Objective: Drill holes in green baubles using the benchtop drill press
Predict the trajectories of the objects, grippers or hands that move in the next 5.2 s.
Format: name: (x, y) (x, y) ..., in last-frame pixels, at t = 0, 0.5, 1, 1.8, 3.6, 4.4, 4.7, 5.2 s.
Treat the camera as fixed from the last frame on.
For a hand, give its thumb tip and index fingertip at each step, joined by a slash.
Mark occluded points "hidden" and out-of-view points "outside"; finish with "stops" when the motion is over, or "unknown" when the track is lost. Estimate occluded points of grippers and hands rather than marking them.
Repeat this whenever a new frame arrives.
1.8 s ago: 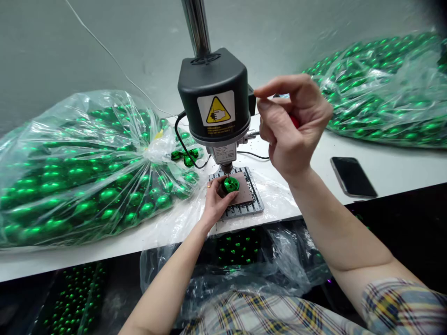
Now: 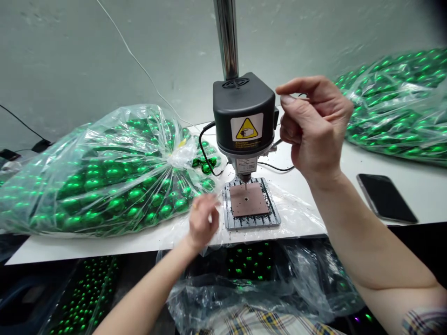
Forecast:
drill press feed lever with red knob: (281, 140) (279, 139) (278, 143) (283, 142) (284, 159) (279, 141) stops
shiny green bauble: hidden (203, 165) (207, 187) (242, 192) (247, 195) hidden hidden hidden
left hand: (214, 212)/(221, 206) (211, 166)/(209, 161) (201, 183)/(207, 181) (247, 199)/(239, 184) (254, 200)/(243, 187) (211, 192)/(217, 189) unknown
right hand: (279, 95)/(279, 100) (280, 98)/(277, 102) (279, 101)/(279, 100) (288, 90)/(276, 96) (294, 163)/(283, 156) (279, 83)/(283, 87) (279, 88)/(281, 88) (282, 88)/(282, 89)

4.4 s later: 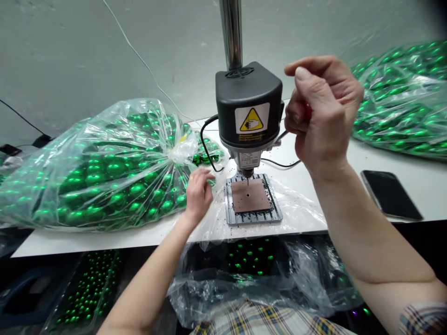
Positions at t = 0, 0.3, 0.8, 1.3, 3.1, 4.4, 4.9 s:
shiny green bauble: hidden hidden (197, 170) (237, 186) (249, 191) hidden hidden
right hand: (288, 68)/(292, 74) (287, 74)/(289, 75) (291, 73)/(290, 76) (309, 57)/(287, 77) unknown

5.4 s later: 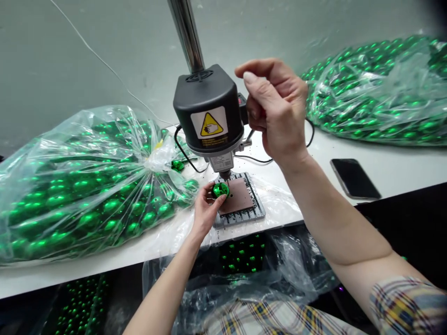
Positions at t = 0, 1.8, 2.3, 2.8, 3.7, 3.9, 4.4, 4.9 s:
shiny green bauble: (221, 190) (232, 192) (232, 192) (228, 195) hidden hidden hidden hidden
shiny green bauble: hidden (192, 187) (192, 187) (192, 187) (194, 186) (180, 171) (206, 198) (213, 193)
left hand: (225, 194)/(216, 184) (240, 200)/(229, 185) (239, 199)/(229, 185) (235, 201)/(223, 189) (197, 184)/(195, 177) (187, 176)/(184, 165) (205, 193)/(205, 190) (212, 191)/(208, 184)
right hand: (241, 70)/(241, 79) (250, 93)/(245, 98) unknown

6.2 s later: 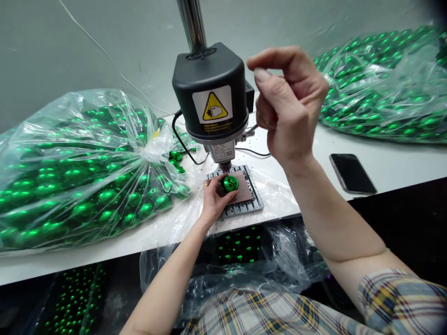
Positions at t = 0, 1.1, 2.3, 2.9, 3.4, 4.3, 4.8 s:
drill press feed lever with red knob: (256, 127) hidden (251, 119) (255, 120) (257, 119) (257, 121) (256, 133)
shiny green bauble: hidden hidden (178, 165) (201, 187) (215, 184) (230, 184) (231, 184)
left hand: (237, 191)/(227, 176) (236, 191)/(227, 176) (186, 175)/(183, 165) (197, 183)/(206, 183) (222, 188)/(213, 177) (237, 193)/(228, 177) (237, 193)/(228, 177)

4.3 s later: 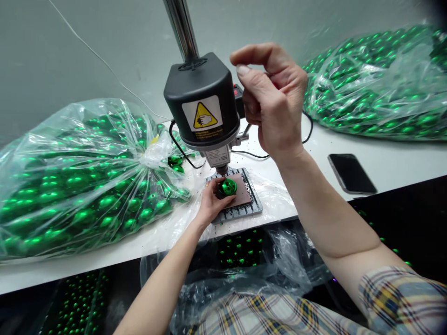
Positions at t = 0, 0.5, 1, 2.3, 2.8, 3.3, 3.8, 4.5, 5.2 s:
drill press feed lever with red knob: (249, 127) (246, 140) (247, 147) (241, 124) (244, 128) (246, 127) (249, 126) (249, 126) (247, 141)
shiny green bauble: hidden hidden hidden (179, 161) (196, 194) (207, 190) (221, 187) (228, 187) (229, 187)
left hand: (236, 196)/(227, 180) (236, 197)/(226, 180) (236, 197)/(226, 181) (188, 158)/(187, 156) (194, 193)/(198, 185) (212, 192)/(203, 181) (228, 194)/(223, 178) (236, 195)/(227, 181) (237, 195)/(228, 179)
right hand: (235, 65)/(234, 66) (253, 113)/(246, 116) (265, 137)/(258, 133) (226, 62)/(230, 68) (235, 67)/(234, 66) (236, 60)/(234, 66) (236, 59)/(232, 65) (237, 61)/(235, 64) (249, 112)/(246, 110)

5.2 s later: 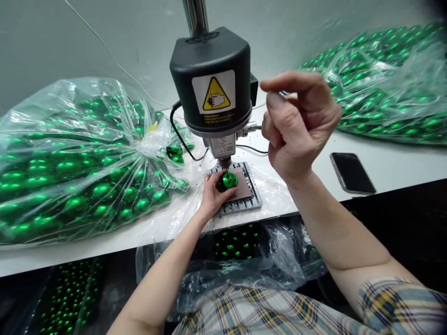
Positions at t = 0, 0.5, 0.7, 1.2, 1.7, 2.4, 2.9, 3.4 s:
drill press feed lever with red knob: (260, 128) (259, 123) (259, 121) (258, 117) (254, 112) (256, 112) stops
shiny green bauble: hidden hidden hidden hidden hidden (192, 170) (212, 179) (228, 179)
left hand: (238, 188)/(229, 172) (237, 188)/(229, 172) (237, 188)/(229, 172) (234, 189)/(225, 175) (205, 203)/(207, 193) (185, 164)/(189, 154) (214, 180)/(206, 172) (233, 188)/(224, 173)

